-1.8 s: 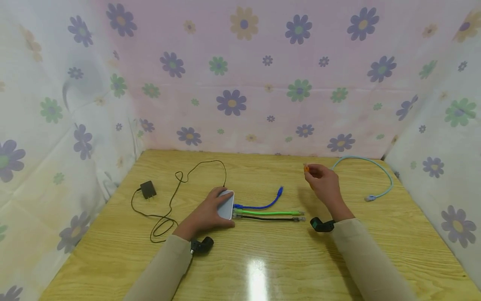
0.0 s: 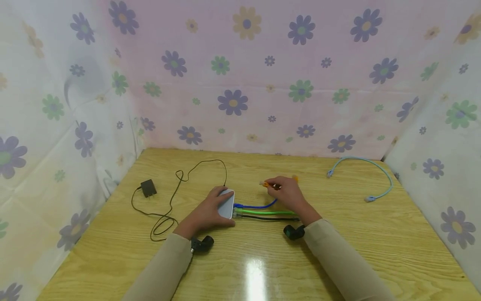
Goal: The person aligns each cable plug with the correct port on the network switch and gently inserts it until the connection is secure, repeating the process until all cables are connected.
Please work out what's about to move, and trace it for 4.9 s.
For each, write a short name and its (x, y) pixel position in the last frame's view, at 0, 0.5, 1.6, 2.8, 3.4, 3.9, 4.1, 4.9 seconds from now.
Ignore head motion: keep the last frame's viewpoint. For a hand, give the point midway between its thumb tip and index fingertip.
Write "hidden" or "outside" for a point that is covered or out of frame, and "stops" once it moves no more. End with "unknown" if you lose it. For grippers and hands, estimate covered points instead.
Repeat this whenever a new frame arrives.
right hand: (261, 186) (252, 187) (239, 194) (237, 200) stops

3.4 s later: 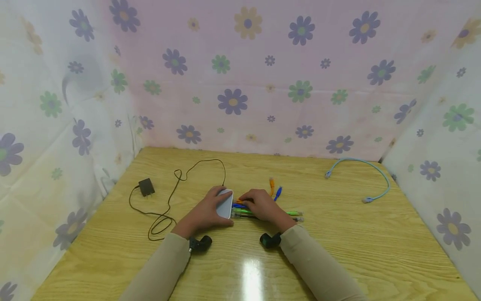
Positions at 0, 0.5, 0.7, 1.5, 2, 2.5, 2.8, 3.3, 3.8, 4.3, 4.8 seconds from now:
orange ethernet cable: (272, 191) (272, 190) (272, 191) (270, 191) (269, 189) (267, 187) (266, 187) (268, 190) (269, 189) (258, 203) (261, 201)
right hand: (235, 201) (235, 201) (235, 201) (233, 200) (233, 200) (233, 200) (232, 200) (232, 200) (238, 202) (254, 201) (268, 198)

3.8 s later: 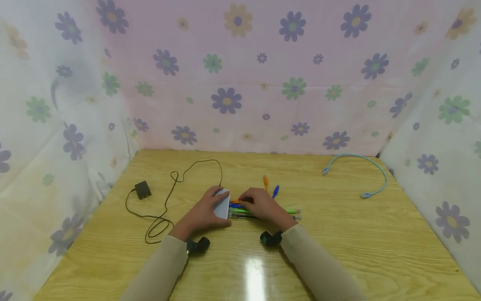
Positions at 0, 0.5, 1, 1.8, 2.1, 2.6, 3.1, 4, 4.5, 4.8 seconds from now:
orange ethernet cable: (265, 188) (254, 202) (258, 201) stops
right hand: (234, 202) (251, 200) (265, 197) (298, 188) (309, 186) (332, 183) (349, 186) (368, 195) (359, 193) (351, 193)

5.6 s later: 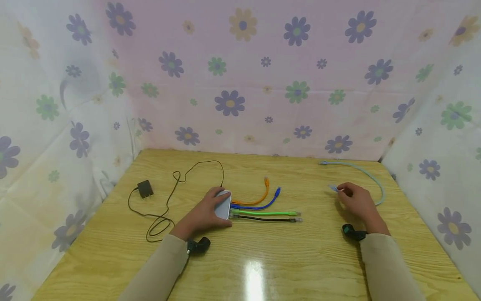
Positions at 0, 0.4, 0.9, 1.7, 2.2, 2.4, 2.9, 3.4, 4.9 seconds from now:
light blue ethernet cable: (371, 175) (364, 175) (353, 176) (332, 176) (317, 174) (314, 173) (307, 171) (295, 164) (274, 163)
right hand: (333, 189) (323, 188) (308, 190) (282, 193) (271, 194) (266, 193) (257, 193) (251, 193) (233, 198)

